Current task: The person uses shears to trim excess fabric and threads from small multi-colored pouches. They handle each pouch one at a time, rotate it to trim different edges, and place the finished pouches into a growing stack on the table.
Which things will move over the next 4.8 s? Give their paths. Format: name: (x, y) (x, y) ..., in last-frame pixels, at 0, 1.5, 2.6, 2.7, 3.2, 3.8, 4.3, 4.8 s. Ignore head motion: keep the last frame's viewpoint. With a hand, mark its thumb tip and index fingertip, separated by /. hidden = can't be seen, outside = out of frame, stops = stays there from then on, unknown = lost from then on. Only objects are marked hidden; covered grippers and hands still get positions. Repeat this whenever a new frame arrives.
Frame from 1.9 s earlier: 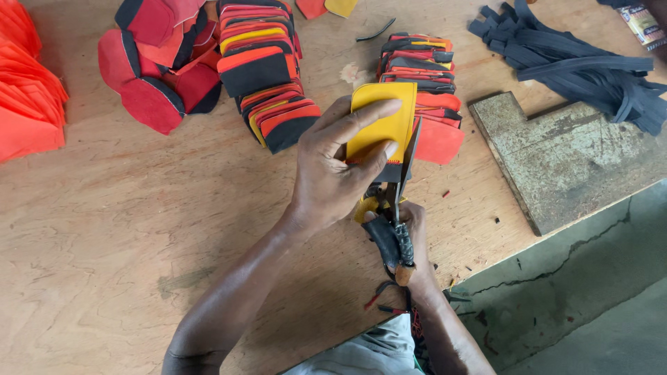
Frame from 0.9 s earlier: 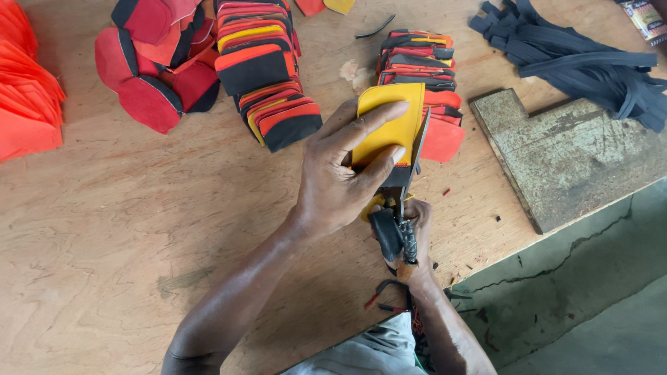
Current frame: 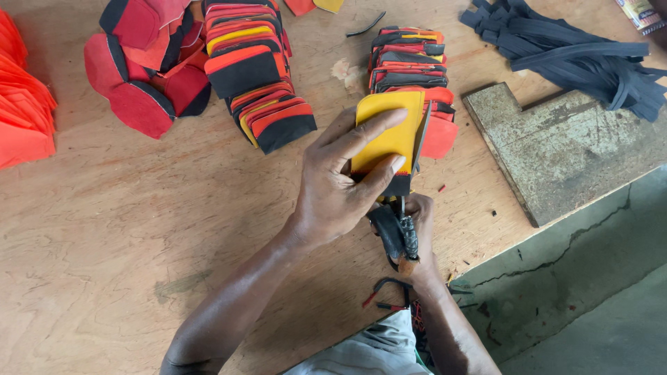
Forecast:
large metal shears with wrapped handles: (403, 200) (416, 189) (409, 186) (409, 186) (412, 192) (489, 209) (423, 197) (376, 186)
yellow pouch with black end: (389, 139) (413, 135) (280, 118) (271, 113) (251, 119) stops
orange pouch with black corner: hidden (329, 147) (329, 147) (329, 147) (329, 147) (368, 209) (339, 119) (318, 112)
left hand: (397, 161)/(399, 111) (410, 168)/(418, 120) (284, 137)/(306, 89) (277, 127)/(300, 87) (326, 157)/(322, 123) (391, 221)/(397, 197) (336, 131)/(320, 103) (355, 133)/(352, 112)
right hand: (376, 206)/(386, 206) (390, 195)/(390, 201) (384, 203)/(384, 202) (384, 203)/(384, 207) (384, 206)/(384, 207) (435, 220)/(441, 206) (393, 222)/(394, 217) (348, 212)/(357, 215)

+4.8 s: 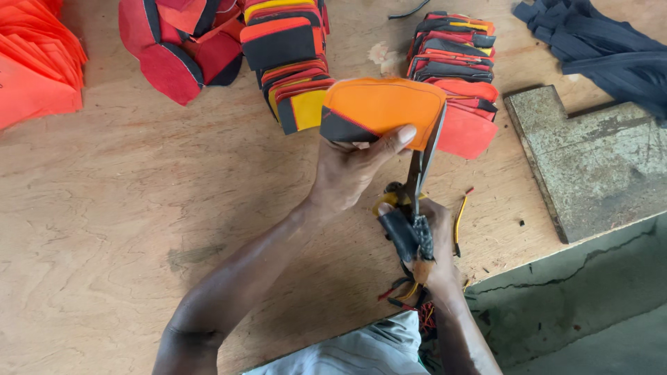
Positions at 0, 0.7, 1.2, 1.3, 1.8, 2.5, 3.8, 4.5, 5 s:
large metal shears with wrapped handles: (414, 187) (406, 182) (408, 181) (408, 182) (408, 185) (422, 179) (427, 182) stops
orange pouch with black corner: (382, 112) (374, 104) (377, 105) (375, 106) (373, 108) (383, 122) (394, 129) (395, 119) (399, 127)
left hand: (406, 133)/(405, 112) (400, 125)/(395, 101) (401, 128)/(398, 106) (401, 128)/(397, 105) (403, 128)/(396, 101) (411, 141)/(400, 107) (411, 142)/(406, 115) (410, 133)/(411, 116) (417, 142)/(419, 125)
right hand: (383, 210)/(390, 214) (377, 199)/(392, 200) (383, 204)/(398, 197) (388, 208)/(395, 201) (386, 206)/(387, 207) (391, 186)/(393, 203) (397, 186)/(393, 194) (398, 202)/(399, 208) (392, 195)/(394, 192)

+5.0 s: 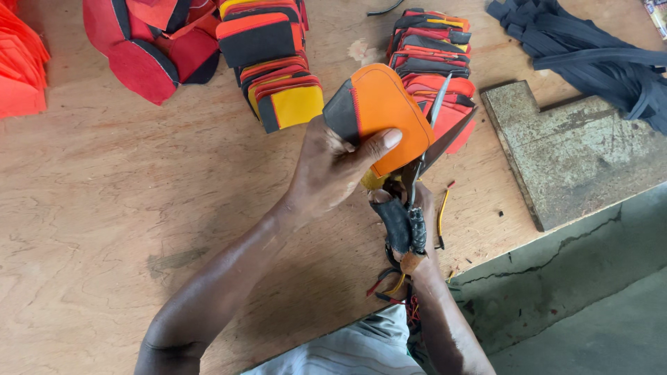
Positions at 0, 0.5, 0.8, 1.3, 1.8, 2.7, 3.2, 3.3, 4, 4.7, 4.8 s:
large metal shears with wrapped handles: (411, 179) (406, 183) (403, 187) (400, 188) (390, 190) (393, 188) (393, 187) (396, 188) (404, 185) (416, 185) (414, 185)
orange pouch with black corner: (379, 118) (376, 109) (377, 109) (378, 110) (378, 107) (382, 115) (382, 117) (385, 121) (390, 127) (401, 141) (397, 141)
left hand: (398, 135)/(400, 118) (389, 123)/(385, 76) (388, 125)/(385, 74) (385, 129)/(365, 85) (388, 128)/(383, 87) (390, 142)/(393, 99) (390, 143)/(395, 101) (392, 145)/(397, 103) (396, 154)/(404, 111) (407, 167)/(421, 121) (403, 168)/(410, 108)
right hand: (375, 190)/(377, 187) (375, 200)/(376, 205) (377, 206)/(385, 214) (378, 215)/(394, 215) (367, 214)/(378, 216) (374, 219)/(397, 203) (372, 220)/(397, 204) (373, 214)/(395, 202) (377, 193)/(378, 199) (409, 188)/(402, 186) (408, 189)/(396, 194)

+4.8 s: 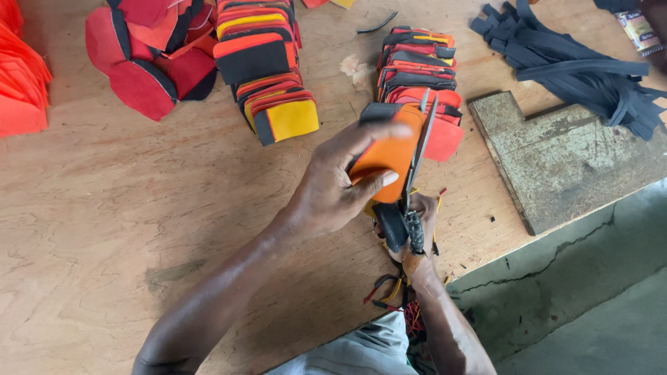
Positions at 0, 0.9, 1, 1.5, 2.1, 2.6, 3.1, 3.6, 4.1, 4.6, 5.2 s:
large metal shears with wrapped handles: (406, 194) (400, 197) (400, 196) (400, 196) (392, 202) (393, 195) (393, 198) (389, 198) (380, 204) (375, 206) (380, 208)
orange pouch with black corner: (387, 152) (379, 172) (378, 171) (372, 165) (366, 165) (368, 166) (361, 164) (350, 160) (338, 166) (335, 173) (343, 183)
left hand: (393, 178)/(398, 122) (390, 160)/(396, 146) (389, 158)/(395, 146) (389, 159)/(394, 144) (387, 148)/(395, 145) (388, 149)/(393, 145) (388, 150)/(394, 144) (378, 149)/(366, 145) (365, 158)/(352, 153) (362, 158)/(347, 156) (373, 168)/(359, 165)
right hand: (401, 198)/(389, 203) (376, 210)/(396, 200) (377, 210)/(395, 201) (377, 208)/(393, 209) (372, 220)/(392, 214) (363, 208)/(366, 213) (367, 215)/(380, 220) (372, 222)/(399, 210) (369, 239)/(392, 219) (361, 236)/(382, 228) (370, 240)/(391, 221)

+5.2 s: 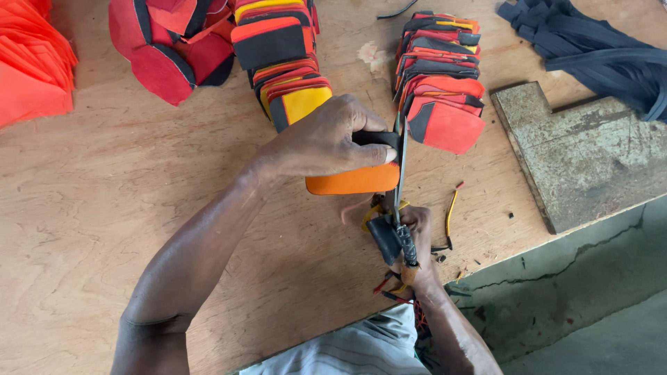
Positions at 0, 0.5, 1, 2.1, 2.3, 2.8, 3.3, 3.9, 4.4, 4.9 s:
large metal shears with wrapped handles: (394, 199) (401, 197) (398, 188) (391, 177) (390, 176) (390, 178) (393, 179) (392, 179) (399, 176) (391, 178)
orange pouch with black corner: (356, 171) (371, 166) (380, 64) (371, 71) (373, 70) (376, 73) (378, 74) (379, 77) (383, 86) (373, 92)
left hand: (387, 156)/(374, 153) (388, 159)/(391, 139) (356, 113)/(349, 59) (390, 112)/(382, 74) (390, 112)/(383, 73) (388, 112)/(387, 71) (392, 114)/(390, 74) (392, 118)/(391, 78) (390, 112)/(371, 71) (392, 92)/(390, 73)
right hand: (383, 231)/(405, 213) (382, 227)/(386, 222) (372, 208)/(371, 210) (365, 197)/(378, 202) (366, 198)/(381, 203) (370, 204)/(395, 193) (372, 216)/(403, 194) (373, 214)/(402, 196) (376, 201)/(404, 190) (368, 207)/(397, 193)

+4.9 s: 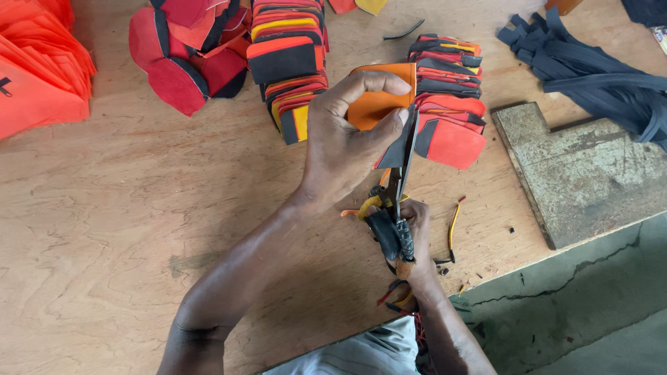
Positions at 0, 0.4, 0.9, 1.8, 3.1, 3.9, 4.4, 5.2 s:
large metal shears with wrapped handles: (395, 192) (393, 195) (395, 196) (395, 196) (403, 198) (410, 203) (411, 204) (410, 209)
orange pouch with black corner: (384, 110) (382, 116) (384, 120) (384, 124) (401, 135) (411, 146) (417, 157) (415, 159)
left hand: (402, 111)/(401, 93) (403, 118)/(397, 103) (403, 125)/(400, 108) (403, 127)/(403, 107) (412, 142)/(411, 112) (419, 155)/(420, 123) (423, 168)/(427, 139) (423, 167)/(428, 139)
right hand: (373, 219)/(401, 206) (373, 221)/(402, 207) (376, 223)/(403, 208) (376, 222)/(400, 212) (383, 218)/(409, 204) (383, 218)/(398, 214) (390, 217)/(409, 214) (385, 226)/(389, 229)

